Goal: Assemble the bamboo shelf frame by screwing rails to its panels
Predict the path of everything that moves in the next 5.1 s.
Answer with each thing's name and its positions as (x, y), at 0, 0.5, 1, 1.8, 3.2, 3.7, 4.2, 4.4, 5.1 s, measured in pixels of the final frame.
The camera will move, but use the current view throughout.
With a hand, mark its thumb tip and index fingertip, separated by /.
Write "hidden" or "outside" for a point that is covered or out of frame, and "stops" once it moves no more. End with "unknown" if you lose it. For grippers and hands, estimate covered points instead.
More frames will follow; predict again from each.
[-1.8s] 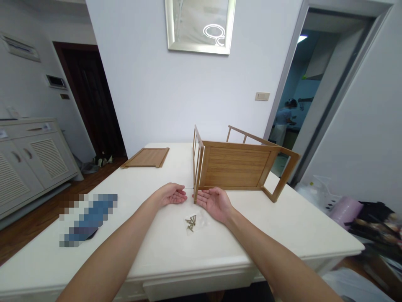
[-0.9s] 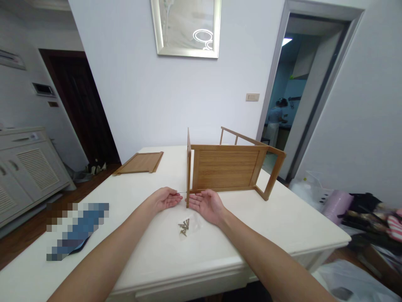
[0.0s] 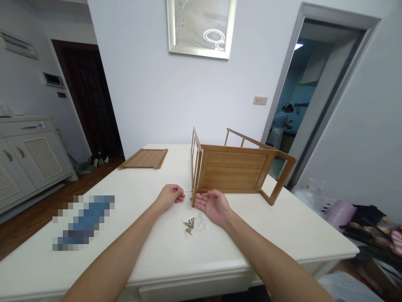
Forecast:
small metal hex key: (187, 192) (187, 192) (185, 187) (190, 191) (190, 190) (190, 188) (183, 187) (179, 187) (178, 187)
left hand: (186, 190)/(183, 193) (181, 191)/(183, 194) (181, 187)/(182, 188) (187, 190)/(186, 189) (185, 185)/(187, 189) (186, 185)/(184, 187) (180, 184)/(177, 186) (177, 184)/(174, 185) (177, 185)/(174, 186)
right hand: (208, 193)/(205, 193) (208, 193)/(206, 193) (207, 192)/(202, 191) (197, 203)/(200, 191) (195, 202)/(199, 191) (195, 202)/(199, 191) (203, 191)/(202, 192) (202, 195)/(205, 190) (257, 190)/(259, 188)

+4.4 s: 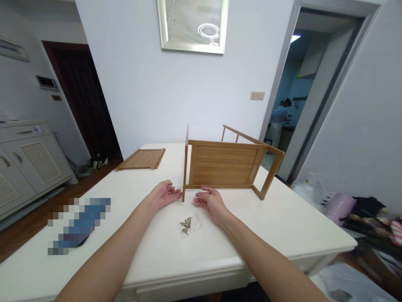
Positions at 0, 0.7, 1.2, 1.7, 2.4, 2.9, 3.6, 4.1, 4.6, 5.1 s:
right hand: (199, 194)/(202, 188) (254, 186)/(256, 184) (254, 185)/(254, 184) (257, 188)/(264, 186) (186, 188)/(186, 188) (181, 187)/(183, 187) stops

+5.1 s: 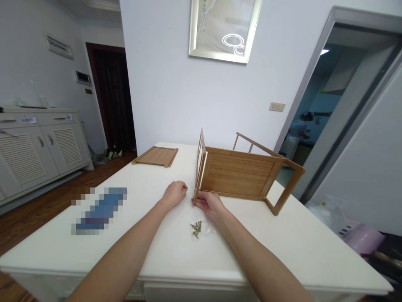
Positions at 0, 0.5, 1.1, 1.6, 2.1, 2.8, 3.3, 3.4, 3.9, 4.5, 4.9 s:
bamboo shelf frame with panel: (238, 174) (237, 174) (238, 175) (239, 174) (241, 175) (241, 175) (241, 173) (241, 174) (246, 176) (265, 177) (272, 180)
brass screw: hidden hidden hidden hidden hidden (207, 220) (202, 211) (198, 201) (206, 193) (195, 189) (192, 185)
left hand: (185, 190)/(187, 191) (183, 191)/(187, 191) (186, 190)/(188, 193) (180, 190)/(182, 192) (178, 193)/(179, 194) (205, 228)/(207, 232) (203, 213)/(205, 212) (200, 203)/(202, 200) (208, 195)/(211, 195) (196, 188)/(198, 189) (193, 185)/(195, 186)
right hand: (196, 193)/(198, 190) (195, 197)/(201, 192) (194, 193)/(199, 194) (197, 194)/(200, 194) (200, 196)/(202, 195) (201, 196)/(203, 195) (200, 196)/(202, 195) (200, 196)/(202, 195) (210, 190)/(209, 183) (233, 193)/(234, 192) (250, 203)/(250, 202)

